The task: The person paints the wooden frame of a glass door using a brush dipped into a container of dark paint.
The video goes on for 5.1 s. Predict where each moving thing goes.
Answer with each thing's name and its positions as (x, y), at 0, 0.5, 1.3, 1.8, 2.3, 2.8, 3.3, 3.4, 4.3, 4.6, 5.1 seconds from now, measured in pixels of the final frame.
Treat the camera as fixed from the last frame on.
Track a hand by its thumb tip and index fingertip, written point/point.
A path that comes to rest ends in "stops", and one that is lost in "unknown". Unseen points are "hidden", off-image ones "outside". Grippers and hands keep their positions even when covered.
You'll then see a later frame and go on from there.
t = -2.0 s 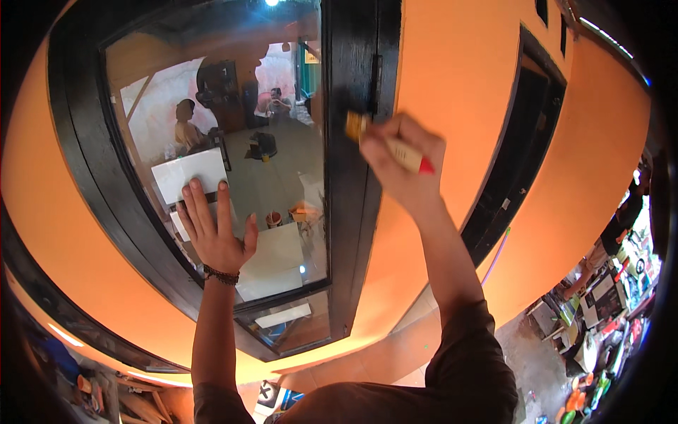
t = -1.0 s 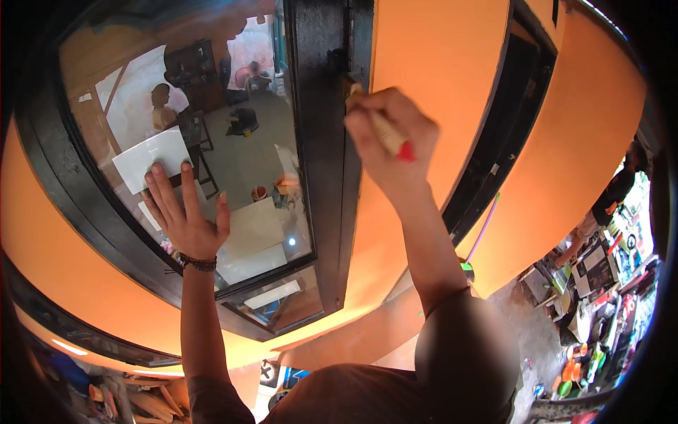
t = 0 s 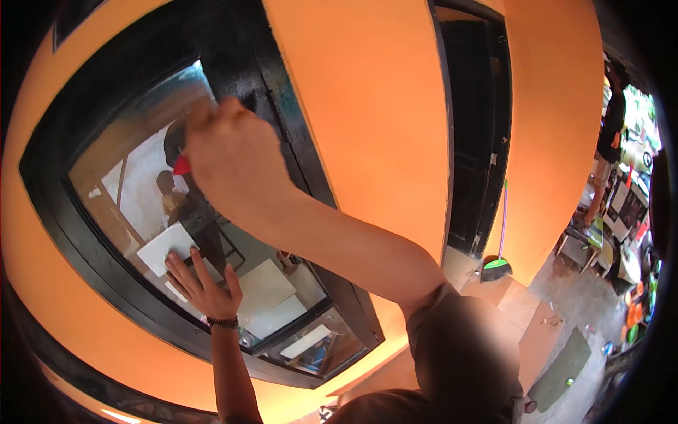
wooden paintbrush with red tip: (196, 154) (205, 147) (238, 170) (281, 93) (290, 151) (349, 181) (337, 212) (340, 190) (317, 197) (303, 121) (261, 45)
right hand: (219, 145)/(223, 132) (215, 151)/(218, 138) (252, 164)/(261, 151) (270, 105)/(273, 102) (284, 146)/(289, 143) (328, 193)/(330, 187) (325, 204)/(328, 202) (319, 199)/(317, 193) (306, 192)/(309, 189) (303, 138)/(297, 135) (258, 55)/(251, 52)

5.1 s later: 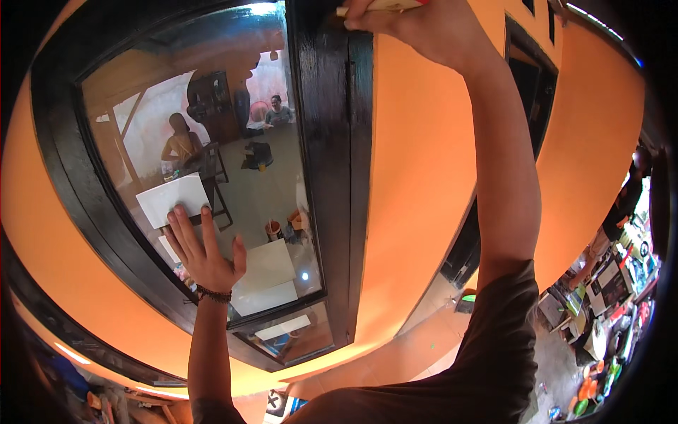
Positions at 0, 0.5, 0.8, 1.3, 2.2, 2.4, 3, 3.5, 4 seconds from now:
wooden paintbrush with red tip: (373, 7) (385, 8) (369, 25) (379, 16) (418, 194) (374, 186) (400, 96) (367, 347) (332, 391)
right hand: (363, 15)/(359, 9) (368, 18)/(365, 9) (361, 23)/(358, 17) (365, 14)/(362, 6) (399, 195)/(410, 190) (369, 186)/(370, 191) (384, 119)/(379, 117) (364, 341)/(368, 339) (331, 386)/(330, 387)

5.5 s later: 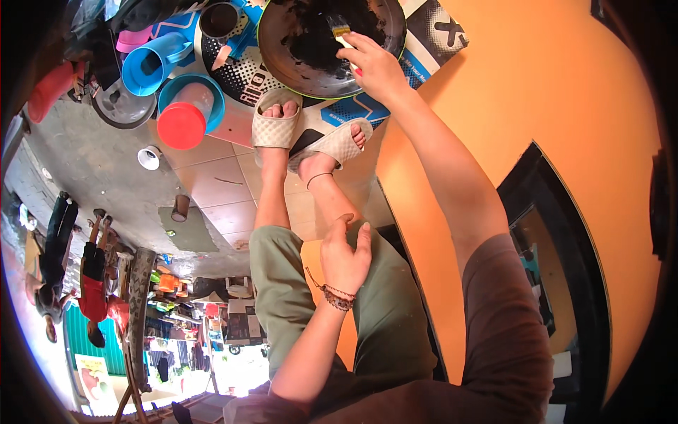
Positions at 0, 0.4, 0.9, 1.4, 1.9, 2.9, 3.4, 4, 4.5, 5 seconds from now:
wooden paintbrush with red tip: (346, 45) (348, 44) (343, 44) (340, 40) (347, 46) (348, 52) (348, 55) (362, 47) (379, 54) (384, 63)
right hand: (353, 61)/(341, 51) (357, 61)/(345, 52) (348, 62)/(340, 56) (348, 61)/(340, 55) (343, 60)/(339, 52) (344, 64)/(341, 55) (345, 57)/(344, 50) (363, 47)/(362, 41) (384, 52)/(386, 50) (379, 66)/(381, 59)

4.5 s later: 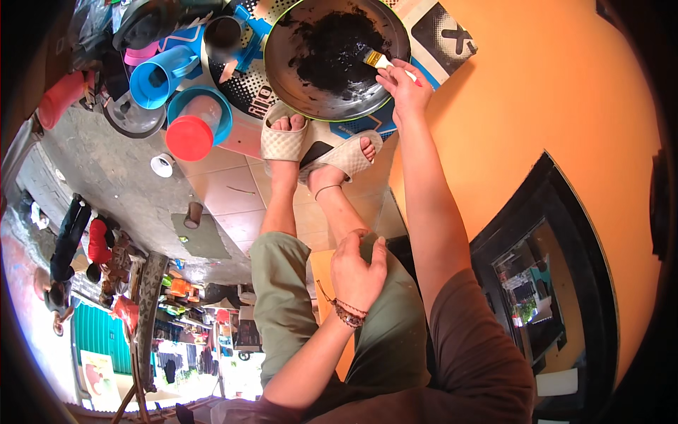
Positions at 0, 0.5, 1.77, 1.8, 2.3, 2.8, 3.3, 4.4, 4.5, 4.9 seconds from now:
wooden paintbrush with red tip: (385, 65) (389, 73) (517, 345) (524, 359) (561, 412) hidden outside outside stops
left hand: (380, 237)/(363, 229) (377, 237)/(360, 229) (308, 291)/(305, 271) (301, 295)/(297, 275) (188, 325)/(173, 307) (157, 286)/(145, 255) (556, 346)/(567, 338) unknown
right hand: (390, 62)/(391, 59) (384, 76)/(386, 69) (518, 350)/(521, 353) (532, 358)/(539, 360) (577, 400)/(581, 398) unknown

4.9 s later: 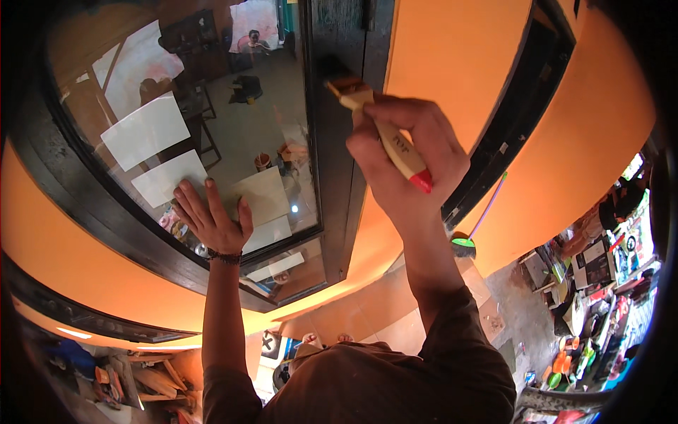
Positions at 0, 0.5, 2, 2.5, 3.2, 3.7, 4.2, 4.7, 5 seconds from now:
wooden paintbrush with red tip: (376, 122) (364, 146) (370, 108) (370, 134) (364, 171) (382, 111) (367, 183) (379, 169) (365, 194)
right hand: (360, 123)/(378, 104) (351, 142)/(368, 128) (350, 107)/(359, 90) (351, 140)/(368, 126) (349, 170)/(362, 161) (366, 123)/(384, 113) (359, 176)/(369, 168) (361, 180)/(374, 170) (357, 196)/(365, 186)

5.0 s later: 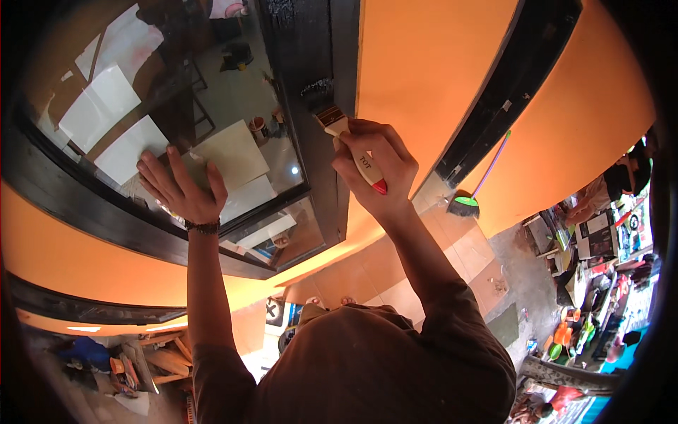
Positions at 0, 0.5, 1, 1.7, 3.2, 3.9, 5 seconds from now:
wooden paintbrush with red tip: (350, 145) (353, 172) (353, 81) (344, 175) (337, 86) (364, 34) (339, 92)
right hand: (341, 148)/(349, 135) (362, 168)/(358, 159) (364, 75)/(353, 67) (349, 174)/(347, 169) (344, 92)/(350, 86) (335, 32)/(349, 31) (320, 77)/(328, 70)

